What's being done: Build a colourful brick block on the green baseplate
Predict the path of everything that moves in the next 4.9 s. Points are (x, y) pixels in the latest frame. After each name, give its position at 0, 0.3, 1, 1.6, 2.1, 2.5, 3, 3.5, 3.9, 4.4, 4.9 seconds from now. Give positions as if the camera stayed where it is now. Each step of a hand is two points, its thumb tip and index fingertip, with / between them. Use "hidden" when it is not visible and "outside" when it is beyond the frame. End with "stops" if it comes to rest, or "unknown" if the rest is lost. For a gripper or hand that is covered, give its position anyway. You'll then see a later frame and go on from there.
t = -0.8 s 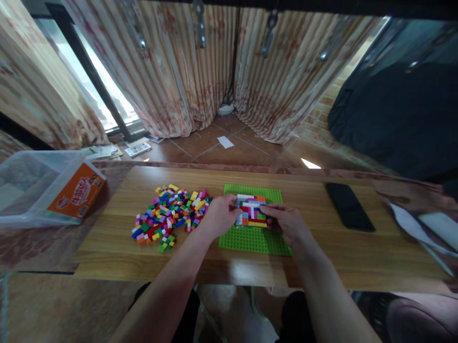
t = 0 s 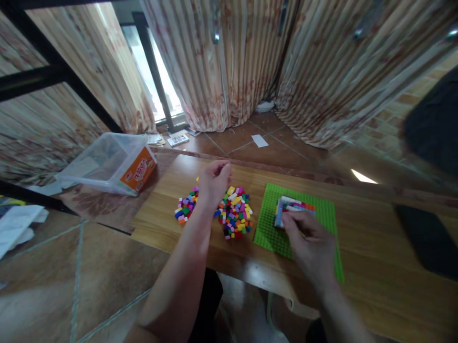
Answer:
green baseplate with colourful brick block: (298, 228) (298, 228) (298, 228) (298, 228) (298, 228) (298, 228) (298, 228) (298, 228) (298, 228) (296, 221) (313, 222)
blue brick: hidden hidden hidden (307, 195) (318, 215) (311, 217) (307, 215) (307, 214) (306, 214) (310, 214) (327, 210)
left hand: (231, 166)/(233, 166) (212, 159)/(212, 161) (209, 159)/(210, 161) (230, 169)/(231, 170) (273, 201)/(277, 201) (277, 207)/(279, 208) (276, 208)/(278, 210) (276, 208)/(277, 213) (276, 211)/(276, 213) (280, 214)/(272, 188) (305, 225)/(300, 212)
right hand: (285, 216)/(282, 220) (235, 223)/(229, 218) (214, 214)/(209, 215) (312, 198)/(305, 194) (325, 213)/(318, 215) (317, 217)/(314, 216) (318, 215)/(319, 206) (315, 213)/(309, 217) (313, 212)/(309, 223) (327, 211)/(316, 218) (347, 215)/(336, 219)

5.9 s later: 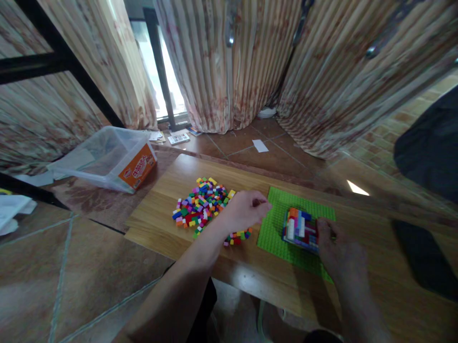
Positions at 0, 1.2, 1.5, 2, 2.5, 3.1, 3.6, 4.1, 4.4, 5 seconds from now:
yellow brick: hidden (243, 203) (285, 199) (328, 216) (319, 215) (316, 215) stops
left hand: (270, 206)/(269, 213) (231, 178)/(233, 178) (237, 181)/(236, 180) (248, 186)/(246, 187) (248, 187)/(245, 187) (248, 188)/(247, 188) (298, 246)/(298, 210) stops
right hand: (320, 222)/(318, 223) (241, 208)/(238, 207) (288, 204)/(279, 197) (333, 220)/(323, 215) (321, 217)/(312, 214) (316, 217)/(310, 213) (315, 218)/(310, 215) (314, 219)/(309, 214) (319, 213)/(309, 211) (314, 212)/(305, 211)

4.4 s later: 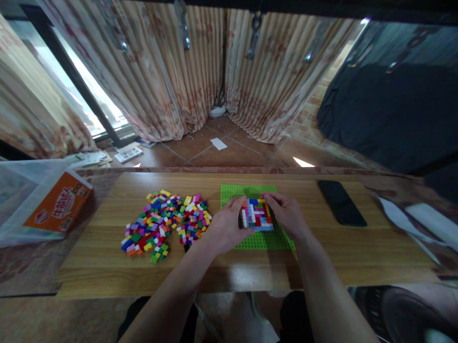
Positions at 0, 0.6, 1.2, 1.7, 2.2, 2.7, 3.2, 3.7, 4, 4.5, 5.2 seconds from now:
small black brick: hidden hidden hidden hidden hidden hidden hidden hidden hidden (180, 241) (217, 207)
left hand: (253, 231)/(248, 199) (253, 232)/(248, 198) (255, 234)/(248, 200) (256, 235)/(249, 200) (256, 235)/(249, 201) (256, 234)/(250, 201) (239, 213)/(232, 188) (179, 184)/(181, 179) (180, 184)/(183, 179) (185, 184)/(186, 179) (194, 185)/(192, 181)
right hand: (264, 196)/(258, 196) (261, 196)/(256, 197) (260, 198)/(256, 201) (263, 197)/(260, 195) (263, 196)/(261, 193) (260, 197)/(257, 196) (264, 195)/(262, 190) (188, 257)/(183, 247) (187, 249)/(179, 243) (181, 242)/(181, 239) (220, 210)/(219, 211)

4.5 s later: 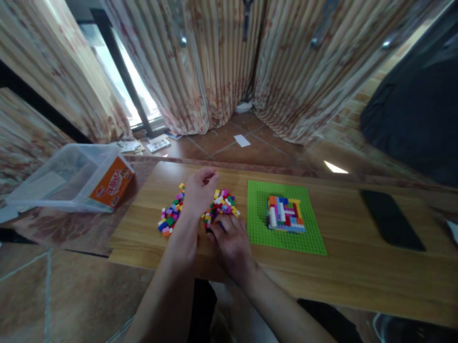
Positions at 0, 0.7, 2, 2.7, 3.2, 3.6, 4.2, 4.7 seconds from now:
small black brick: (209, 230) (251, 203) (297, 203) (294, 201) stops
left hand: (219, 176)/(219, 172) (228, 178)/(224, 174) (268, 209)/(271, 204) (267, 210)/(271, 205) (267, 211)/(273, 207) (261, 205)/(267, 200) (211, 187)/(217, 182) (224, 194)/(228, 196)
right hand: (210, 231)/(210, 228) (254, 206)/(252, 207) (300, 203)/(293, 198) (297, 198)/(297, 196) (290, 197)/(288, 196) (305, 194)/(298, 194) (303, 194)/(299, 197) (299, 196)/(297, 197)

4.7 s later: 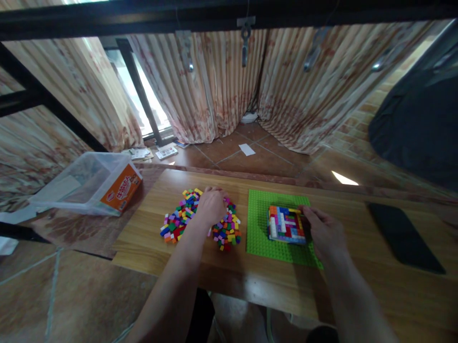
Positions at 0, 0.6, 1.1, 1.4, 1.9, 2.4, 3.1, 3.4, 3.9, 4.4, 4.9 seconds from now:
magenta brick: hidden (242, 199) (264, 212) (266, 212) (256, 203) (253, 202) (252, 201) (252, 201) (253, 202) (260, 208) (274, 216)
left hand: (225, 202)/(229, 204) (242, 202)/(239, 202) (266, 213)/(262, 212) (269, 214)/(266, 214) (259, 206)/(259, 204) (257, 206)/(257, 205) (255, 205)/(255, 204) (255, 205)/(255, 204) (257, 206)/(257, 206) (261, 210)/(262, 208) (271, 220)/(275, 220)
right hand: (301, 207)/(299, 208) (306, 206)/(301, 204) (269, 215)/(265, 217) (289, 212)/(284, 211) (307, 217)/(301, 216) (303, 214)/(298, 216) (305, 212)/(302, 210) (303, 206)/(299, 208) (297, 207)/(294, 210) (309, 205)/(301, 209) (280, 221)/(275, 214)

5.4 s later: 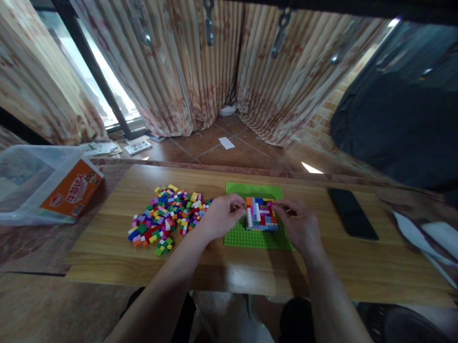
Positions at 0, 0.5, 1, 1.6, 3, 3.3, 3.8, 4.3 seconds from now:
magenta brick: (270, 205) (265, 207) hidden hidden (260, 208) stops
left hand: (244, 210)/(247, 209) (246, 215)/(252, 208) (250, 217)/(251, 209) (251, 218)/(252, 210) (205, 185)/(209, 182) (205, 185)/(209, 183) (208, 187)/(212, 183) (220, 196)/(222, 199)
right hand: (273, 205)/(271, 205) (264, 204)/(264, 204) (261, 204)/(266, 201) (260, 203)/(265, 201) (224, 232)/(219, 229) (213, 243)/(210, 235) (214, 236)/(209, 233) (223, 222)/(220, 221)

